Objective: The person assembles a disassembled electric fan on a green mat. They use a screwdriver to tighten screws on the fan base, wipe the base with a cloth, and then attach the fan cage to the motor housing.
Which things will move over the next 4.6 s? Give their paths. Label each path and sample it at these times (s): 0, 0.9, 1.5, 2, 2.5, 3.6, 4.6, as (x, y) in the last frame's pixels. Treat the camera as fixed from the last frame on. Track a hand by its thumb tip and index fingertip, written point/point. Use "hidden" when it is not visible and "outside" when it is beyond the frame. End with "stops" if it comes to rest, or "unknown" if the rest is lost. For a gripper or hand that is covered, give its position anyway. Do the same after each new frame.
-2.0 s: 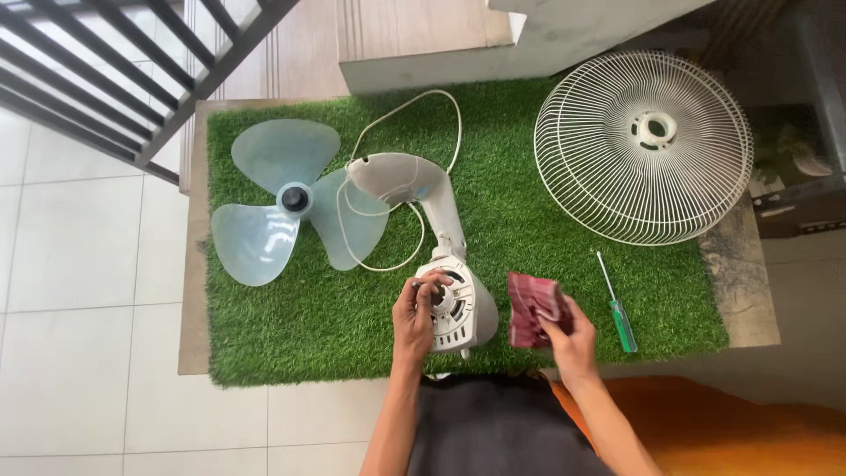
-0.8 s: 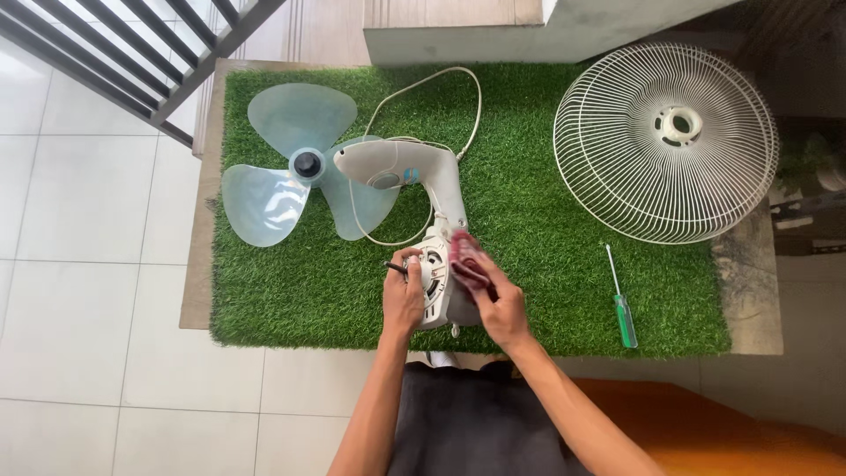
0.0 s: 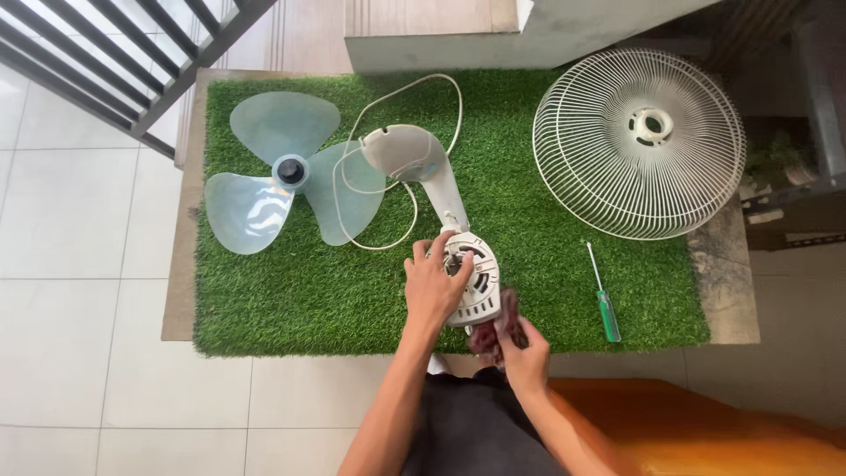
white fan motor and base unit: (453, 227) (458, 225) (457, 222) (458, 227) (479, 247) (478, 224) (444, 248)
red striped cloth: (497, 331) (479, 337) (504, 351) (476, 350) (556, 326) (465, 252) (464, 230)
left hand: (469, 257)/(454, 234) (481, 249)/(470, 231) (481, 250)/(470, 232) (477, 252)/(467, 233) (498, 299)/(491, 271) (496, 299)/(459, 280) (428, 300)/(424, 291)
right hand: (499, 325)/(505, 310) (488, 331)/(487, 309) (516, 351)/(522, 328) (497, 347)/(493, 334) (560, 333)/(564, 311) (473, 261)/(453, 255) (476, 249)/(469, 247)

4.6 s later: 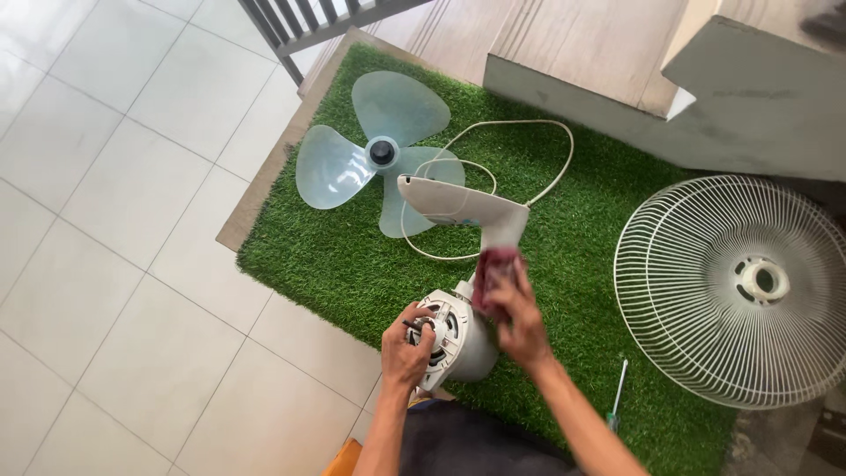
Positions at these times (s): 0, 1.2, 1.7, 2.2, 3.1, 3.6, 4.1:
white fan motor and base unit: (468, 286) (513, 279) (526, 276) (529, 282) (449, 277) (432, 281) (434, 286)
red striped cloth: (494, 279) (513, 196) (536, 192) (543, 225) (482, 290) (515, 277) (473, 216)
left hand: (429, 326)/(430, 315) (463, 324)/(458, 314) (474, 321)/(467, 310) (481, 319)/(471, 306) (395, 320)/(406, 319) (372, 337)/(374, 317) (369, 328)/(369, 314)
right hand: (497, 302)/(490, 298) (512, 234)/(512, 239) (539, 227)/(538, 230) (540, 256)/(543, 264) (507, 314)/(493, 305) (525, 280)/(524, 267) (473, 218)/(480, 208)

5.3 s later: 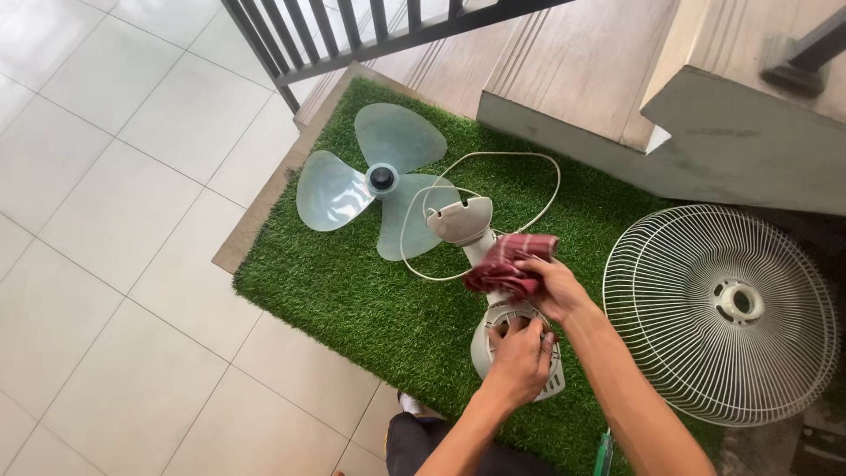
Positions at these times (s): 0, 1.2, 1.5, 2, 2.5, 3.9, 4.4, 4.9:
white fan motor and base unit: (497, 296) (527, 294) (560, 301) (565, 314) (525, 313) (482, 330) (478, 329) (462, 307)
red striped cloth: (510, 264) (632, 180) (655, 190) (725, 273) (641, 229) (574, 253) (580, 260) (559, 312)
left hand: (548, 339)/(546, 334) (597, 359)/(584, 361) (608, 377)/(589, 377) (573, 408)/(572, 358) (574, 391)/(510, 330) (521, 396)/(474, 342) (515, 396)/(472, 347) (434, 369)/(438, 308)
right hand: (520, 264)/(515, 250) (643, 218)/(661, 173) (667, 197)/(679, 172) (738, 289)/(752, 269) (657, 243)/(660, 234) (585, 259)/(587, 255) (588, 265)/(592, 258) (558, 319)/(562, 306)

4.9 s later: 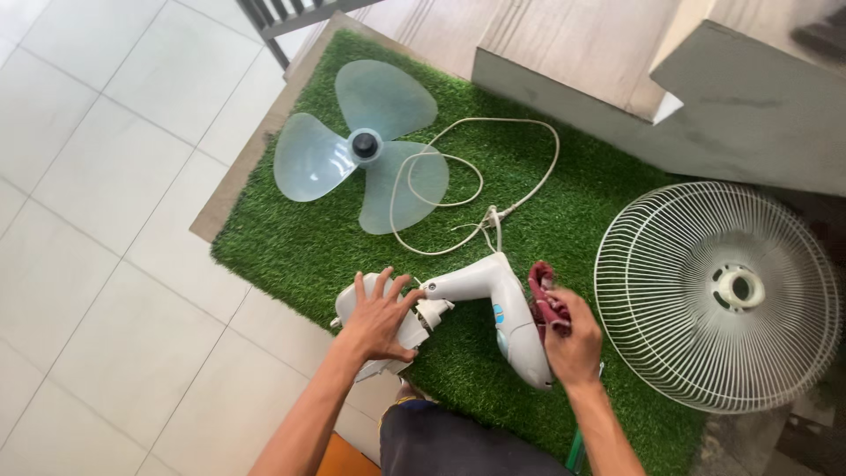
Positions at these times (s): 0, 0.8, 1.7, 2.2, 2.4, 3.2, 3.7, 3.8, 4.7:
red striped cloth: (546, 297) (450, 279) (465, 338) (486, 300) (493, 322) (502, 265) outside outside (567, 289)
left hand: (414, 353)/(420, 291) (406, 309)/(386, 284) (410, 310)/(396, 283) (408, 309)/(394, 282) (409, 309)/(395, 280) (414, 302)/(403, 277) (414, 297)/(402, 275) (412, 300)/(402, 279) (387, 360)/(353, 322)
right hand: (545, 306)/(550, 291) (456, 284)/(446, 267) (516, 342)/(487, 339) (506, 335)/(500, 334) (502, 350)/(496, 350) (523, 287)/(500, 274) outside outside (502, 349)/(532, 315)

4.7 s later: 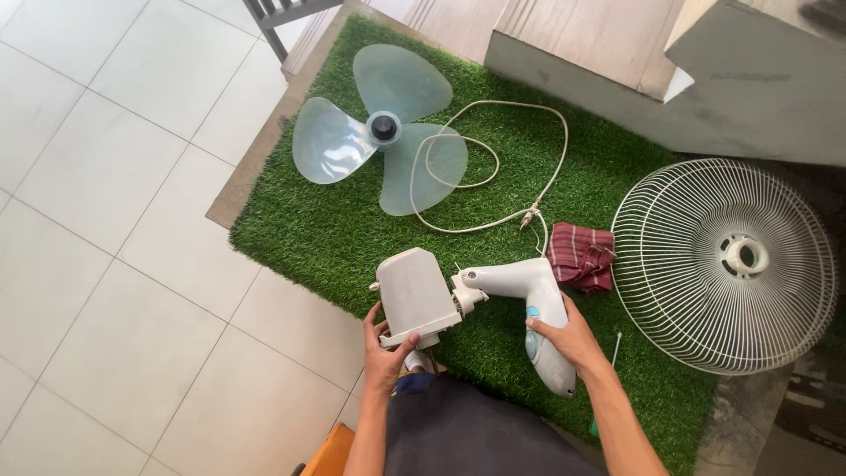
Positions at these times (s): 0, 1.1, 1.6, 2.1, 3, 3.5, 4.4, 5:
white fan motor and base unit: (473, 283) (480, 230) (511, 246) (528, 245) (534, 253) (538, 259) (540, 256) (542, 249)
left hand: (419, 335)/(380, 303) (489, 254)/(460, 202) (551, 296)/(512, 258) (573, 305)/(545, 274) (503, 320)/(474, 257) (520, 327)/(494, 284) (508, 324)/(507, 319) (510, 320)/(464, 280)
right hand: (528, 321)/(553, 289) (495, 291)/(480, 284) (475, 310)/(492, 278) (532, 286)/(502, 265) (574, 298)/(596, 224) (575, 245)/(624, 183) (586, 218)/(601, 194) (523, 273)/(583, 201)

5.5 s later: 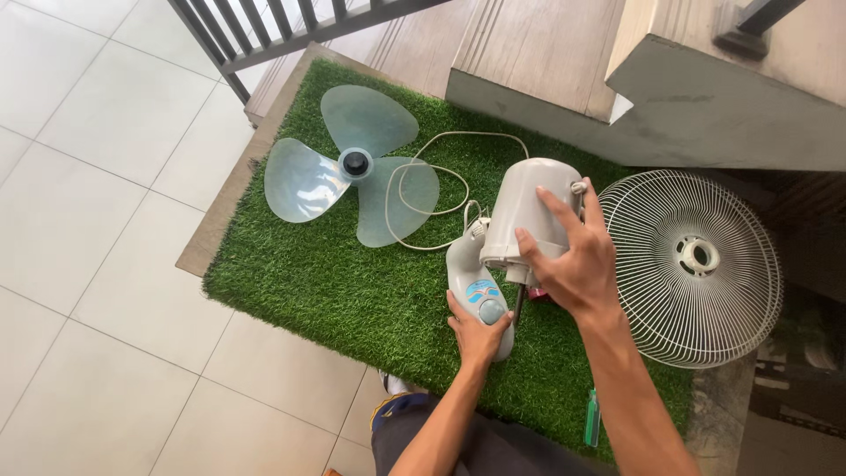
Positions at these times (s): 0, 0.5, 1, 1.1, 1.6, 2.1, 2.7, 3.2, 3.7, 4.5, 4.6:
white fan motor and base unit: (509, 245) (506, 235) (503, 231) (508, 228) (517, 235) (515, 238) (510, 241) (512, 237) (501, 260) (491, 264) (488, 263)
left hand: (513, 317)/(444, 292) (511, 324)/(445, 293) (513, 318)/(445, 293) (514, 320)/(447, 292) (512, 324)/(447, 282) (513, 325)/(449, 283) (512, 324)/(446, 281) (506, 323)/(444, 280) (486, 361)/(431, 311) (474, 362)/(423, 314) (471, 363)/(422, 314)
right hand: (522, 235)/(542, 189) (526, 209)/(529, 173) (530, 195)/(531, 167) (537, 196)/(543, 163) (549, 230)/(548, 174) (550, 248)/(536, 186) (530, 214)/(557, 174) (561, 190)/(598, 157) (555, 202)/(564, 193) (572, 177)/(573, 182) (574, 178)/(575, 180)

